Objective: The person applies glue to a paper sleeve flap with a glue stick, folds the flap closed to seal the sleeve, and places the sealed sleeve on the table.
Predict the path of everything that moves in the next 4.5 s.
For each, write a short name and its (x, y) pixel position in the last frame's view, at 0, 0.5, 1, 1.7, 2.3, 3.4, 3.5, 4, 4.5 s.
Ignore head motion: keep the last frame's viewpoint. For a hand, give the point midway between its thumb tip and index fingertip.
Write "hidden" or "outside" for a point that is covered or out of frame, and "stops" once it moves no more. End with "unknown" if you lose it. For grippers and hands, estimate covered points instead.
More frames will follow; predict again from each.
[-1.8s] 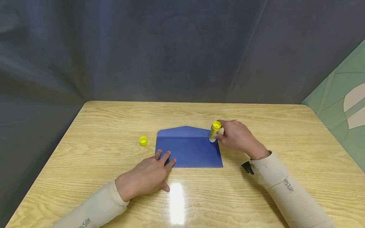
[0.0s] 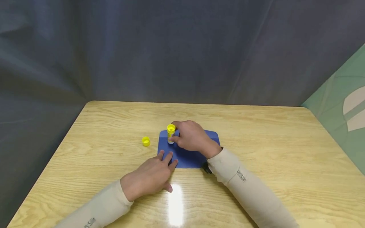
yellow glue stick: (171, 134) (170, 134) (174, 134) (185, 135) (197, 135) (216, 131) (216, 130) (196, 136) (183, 140)
right hand: (174, 134) (173, 134) (178, 134) (189, 135) (201, 137) (220, 135) (220, 134) (200, 139) (187, 142)

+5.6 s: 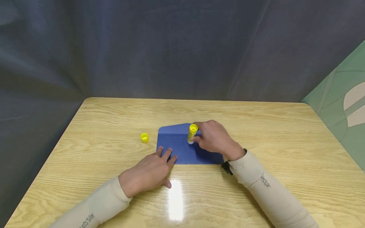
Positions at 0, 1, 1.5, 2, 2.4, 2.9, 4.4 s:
yellow glue stick: (192, 134) (191, 134) (188, 134) (194, 133) (198, 142) (206, 147) (212, 157)
left hand: (178, 170) (178, 170) (178, 171) (178, 170) (179, 171) (179, 171) (179, 134)
right hand: (195, 135) (194, 136) (191, 137) (196, 135) (201, 145) (208, 152) (213, 161)

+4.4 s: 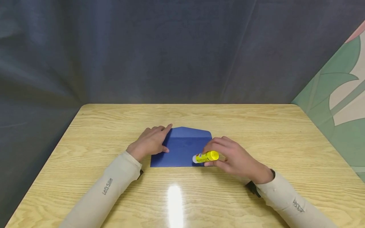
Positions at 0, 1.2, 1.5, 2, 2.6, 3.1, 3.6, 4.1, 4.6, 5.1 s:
left hand: (175, 137) (174, 138) (173, 140) (173, 143) (174, 144) (172, 148) (181, 149) (181, 149) (179, 153) (181, 154)

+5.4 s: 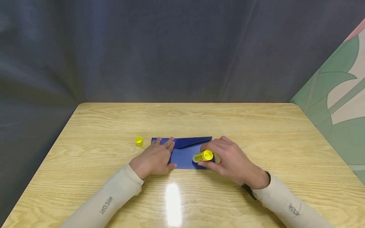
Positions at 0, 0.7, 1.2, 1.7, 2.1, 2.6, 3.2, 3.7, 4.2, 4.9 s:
yellow glue stick: (203, 156) (204, 157) (203, 157) (204, 157) (203, 158) (204, 158) (208, 159) (212, 165) stops
left hand: (179, 155) (180, 154) (186, 153) (187, 151) (188, 151) (193, 151) (198, 148) (204, 151) (208, 153) (197, 143)
right hand: (204, 160) (205, 160) (205, 160) (205, 161) (204, 161) (205, 162) (209, 162) (213, 167) stops

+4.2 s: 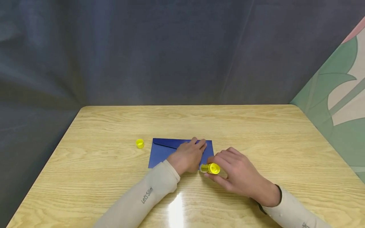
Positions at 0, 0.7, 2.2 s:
left hand: (208, 154) (197, 145) (186, 154)

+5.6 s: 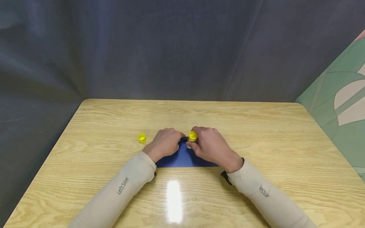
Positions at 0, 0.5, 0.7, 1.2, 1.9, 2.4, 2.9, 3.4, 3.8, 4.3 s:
yellow glue stick: (191, 139) (191, 138) (190, 138) (190, 138) (193, 141) (216, 154) (214, 156) (219, 159) (220, 160) (223, 165)
left hand: (185, 140) (184, 140) (185, 140) (185, 141) (185, 141) (191, 147) (191, 147) (197, 145) (200, 150) (211, 149)
right hand: (194, 143) (193, 142) (193, 141) (193, 142) (195, 144) (217, 155) (216, 158) (220, 161) (221, 162) (225, 166)

